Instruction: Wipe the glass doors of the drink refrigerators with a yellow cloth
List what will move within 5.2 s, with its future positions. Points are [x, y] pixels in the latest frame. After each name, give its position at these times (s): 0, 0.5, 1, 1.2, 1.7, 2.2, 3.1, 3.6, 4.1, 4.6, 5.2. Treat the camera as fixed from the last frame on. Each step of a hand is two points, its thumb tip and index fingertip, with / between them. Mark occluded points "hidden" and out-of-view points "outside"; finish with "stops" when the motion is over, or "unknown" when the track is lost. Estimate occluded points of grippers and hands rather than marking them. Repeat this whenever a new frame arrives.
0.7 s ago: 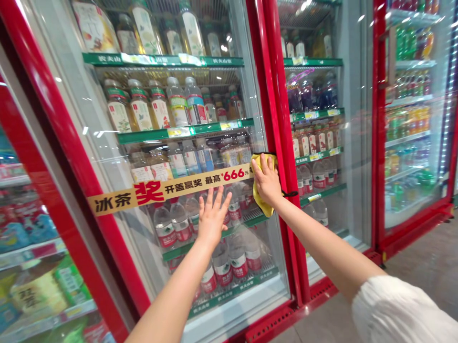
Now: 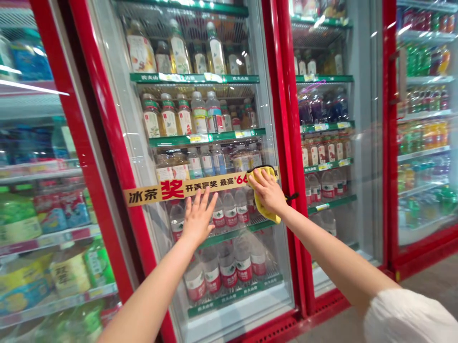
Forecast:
yellow cloth with black trim: [265, 192] [254, 196] [239, 198] [222, 194] [195, 199] [179, 199] [149, 190] [153, 164] [164, 180] [201, 194] [225, 177]
left hand: [212, 225]/[217, 194] [191, 233]/[195, 196] unknown
right hand: [258, 187]/[250, 173] [243, 192]/[235, 182] [227, 196]/[216, 186] [214, 189]/[204, 175] [185, 201]/[169, 190] [166, 204]/[148, 198] [137, 196]/[122, 200] [137, 172]/[116, 162] [150, 188]/[131, 183] [192, 195]/[173, 185] [214, 177]/[204, 162]

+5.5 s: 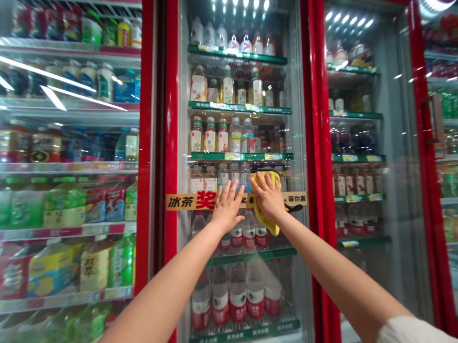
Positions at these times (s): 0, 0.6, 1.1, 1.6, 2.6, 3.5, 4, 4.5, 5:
yellow cloth with black trim: [267, 200] [296, 192] [300, 199] [296, 182] [280, 170] [252, 178] [237, 177] [223, 179] [204, 177]
left hand: [242, 217]/[244, 187] [255, 217]/[262, 186] [254, 215]/[262, 186] [252, 215]/[262, 186] [244, 217]/[253, 186] [200, 209]/[200, 172] [200, 210]/[199, 176] [196, 214]/[196, 186] [191, 215]/[194, 204]
right hand: [258, 193]/[252, 178] [287, 186]/[285, 172] [293, 188]/[292, 173] [289, 169]/[287, 156] [275, 163]/[263, 152] [242, 175]/[232, 166] [226, 177]/[213, 169] [208, 182]/[195, 176] [189, 181]/[173, 180]

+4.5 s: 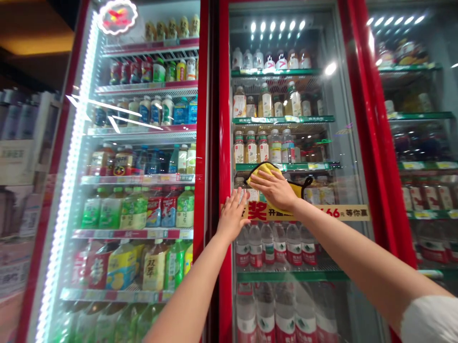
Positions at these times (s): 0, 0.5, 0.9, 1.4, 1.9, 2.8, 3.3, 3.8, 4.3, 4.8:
yellow cloth with black trim: [274, 186] [256, 184] [246, 181] [237, 176] [259, 176] [328, 188] [335, 185] [322, 163] [344, 174] [364, 195]
left hand: [246, 220]/[248, 193] [243, 221]/[245, 211] [241, 222]/[245, 213] [245, 217]/[246, 198] [242, 221]/[245, 203] [246, 213]/[247, 191] [300, 200]/[300, 172] [296, 199]/[297, 172] [299, 195]/[297, 170] unknown
right hand: [259, 188]/[247, 183] [242, 188]/[228, 186] [235, 184]/[223, 187] [226, 179]/[215, 182] [244, 175]/[234, 165] [312, 176]/[307, 162] [321, 178]/[313, 164] [312, 153]/[305, 142] [332, 168]/[321, 156] [357, 178]/[342, 169]

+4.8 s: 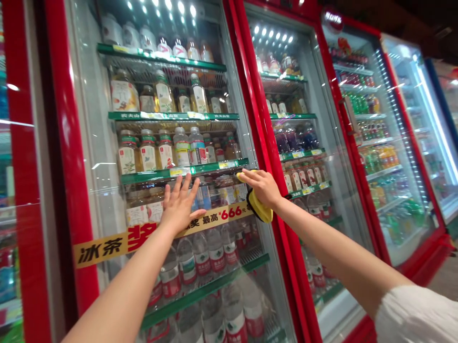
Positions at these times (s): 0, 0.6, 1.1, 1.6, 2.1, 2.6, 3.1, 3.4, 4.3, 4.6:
yellow cloth with black trim: [257, 197] [267, 166] [274, 185] [283, 208] [296, 256] [307, 292] outside outside [297, 264] [287, 230]
right hand: [251, 181]/[239, 174] [256, 159]/[250, 150] [265, 180]/[257, 169] [273, 207]/[264, 194] [286, 257]/[276, 243] [297, 294]/[285, 280] outside outside [285, 258]/[276, 249] [276, 225]/[267, 216]

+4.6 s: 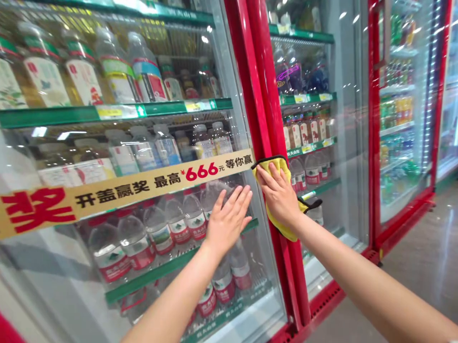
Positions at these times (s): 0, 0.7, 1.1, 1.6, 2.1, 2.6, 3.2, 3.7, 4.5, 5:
yellow cloth with black trim: [278, 194] [270, 166] [265, 141] [226, 75] [210, 138] [218, 148] [230, 142] [202, 146] [166, 135] [170, 129]
left hand: [249, 218]/[253, 194] [238, 201]/[238, 173] [223, 192]/[228, 161] [180, 176]/[191, 144] [143, 178]/[166, 144] [126, 184]/[151, 151] [117, 186]/[145, 155] [96, 181]/[128, 146] [46, 211]/[94, 167] [21, 231]/[68, 179]
right hand: [264, 189]/[252, 179] [257, 170]/[244, 163] [255, 151]/[235, 139] [234, 89]/[216, 57] [218, 147]/[213, 115] [216, 147]/[209, 138] [209, 151]/[205, 139] [188, 152]/[172, 138] [145, 151]/[99, 133] [142, 151]/[83, 140]

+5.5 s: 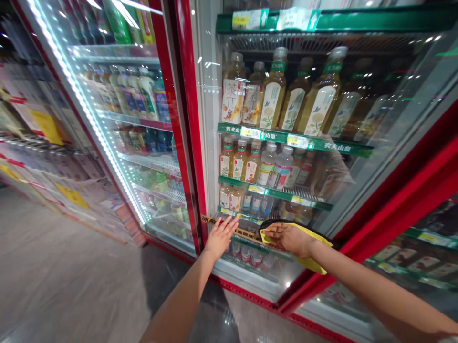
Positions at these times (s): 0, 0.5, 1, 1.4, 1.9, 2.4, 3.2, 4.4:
yellow cloth with black trim: [297, 244] [295, 238] [282, 250] [292, 248] [279, 248] [271, 248] [282, 237] [235, 228]
left hand: [231, 239]/[240, 224] [253, 244]/[258, 226] [279, 241]/[280, 239] [278, 232]/[281, 228] [240, 235]/[247, 230] [256, 234]/[263, 237] [223, 238]/[243, 227] [194, 231]/[208, 219]
right hand: [276, 238]/[265, 237] [284, 232]/[272, 229] [290, 223]/[285, 211] [300, 235]/[294, 234] [284, 244]/[272, 237] [284, 245]/[278, 232] [276, 243]/[262, 235] [227, 234]/[217, 229]

